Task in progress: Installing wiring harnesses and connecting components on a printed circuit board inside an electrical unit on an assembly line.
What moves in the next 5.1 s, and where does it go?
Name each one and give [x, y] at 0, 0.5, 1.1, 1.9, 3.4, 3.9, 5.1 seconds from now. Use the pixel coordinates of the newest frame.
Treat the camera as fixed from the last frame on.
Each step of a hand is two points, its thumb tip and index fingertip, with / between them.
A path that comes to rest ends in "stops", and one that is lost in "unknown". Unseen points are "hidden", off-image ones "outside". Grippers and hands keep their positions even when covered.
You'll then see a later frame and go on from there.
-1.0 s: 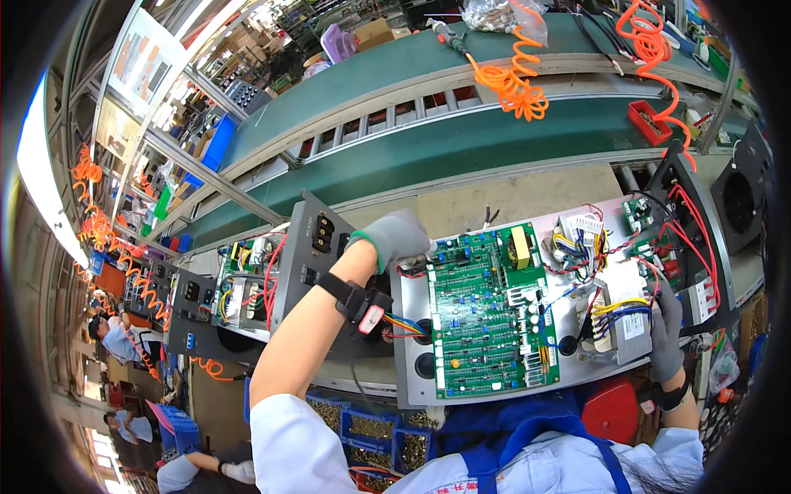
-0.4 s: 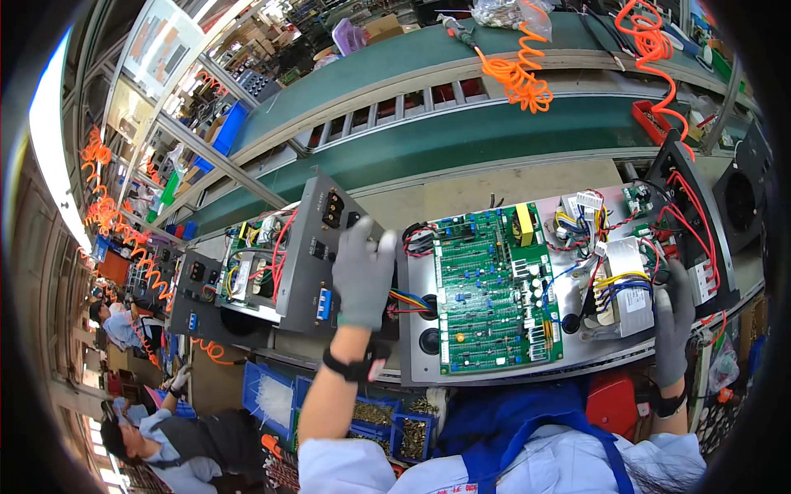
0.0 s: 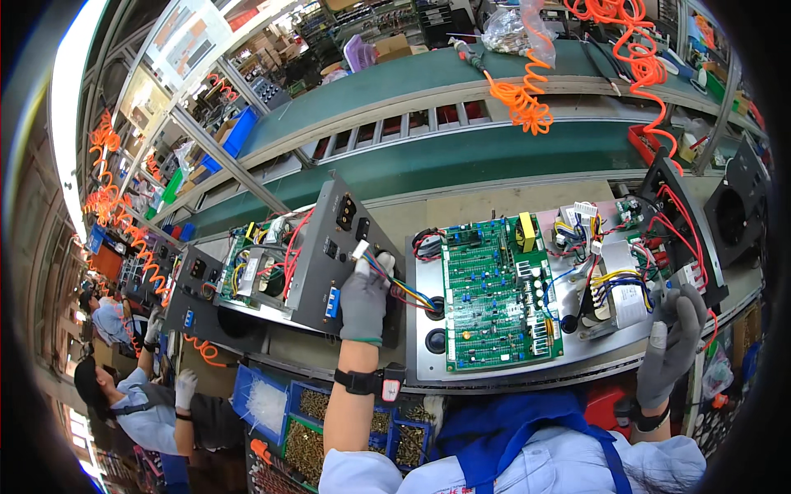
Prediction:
multicolored wire harness with white connector: [398, 284] [424, 289] [432, 314] [441, 307] hidden hidden [422, 318]
left hand: [359, 259]/[373, 250] [401, 295]/[418, 296] [424, 362]/[442, 341] [444, 361]/[446, 342] [501, 316]/[499, 288] [565, 260]/[564, 233] [502, 343]/[514, 323]
right hand: [665, 328]/[682, 295] [633, 337]/[646, 313] [627, 327]/[633, 309] [616, 328]/[624, 312] [646, 283]/[651, 262] [590, 261]/[591, 246] [557, 257]/[568, 255]

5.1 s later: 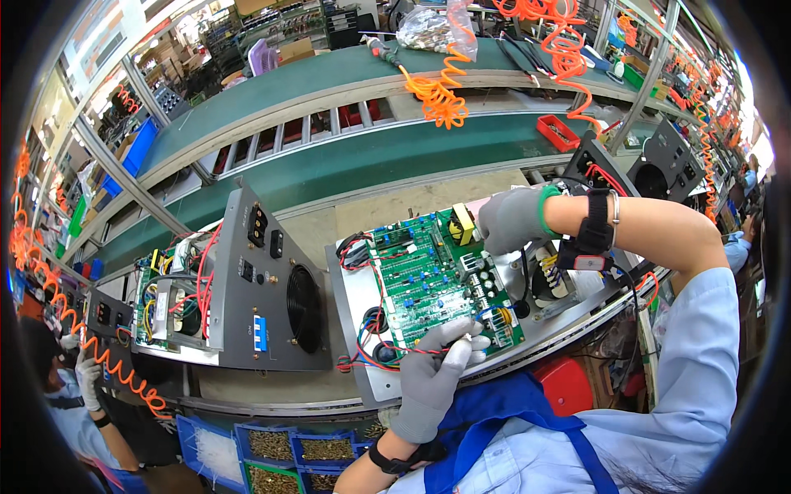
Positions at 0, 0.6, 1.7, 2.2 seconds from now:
thin red and black lead with white plug: [408, 351] [415, 355] [399, 368] [403, 367]
left hand: [461, 343]/[467, 320] [464, 349]/[470, 324] [513, 347]/[507, 312] [520, 321]/[497, 274]
right hand: [495, 246]/[503, 243] [497, 249]/[501, 247] [556, 312]/[556, 303] [538, 307]/[528, 309]

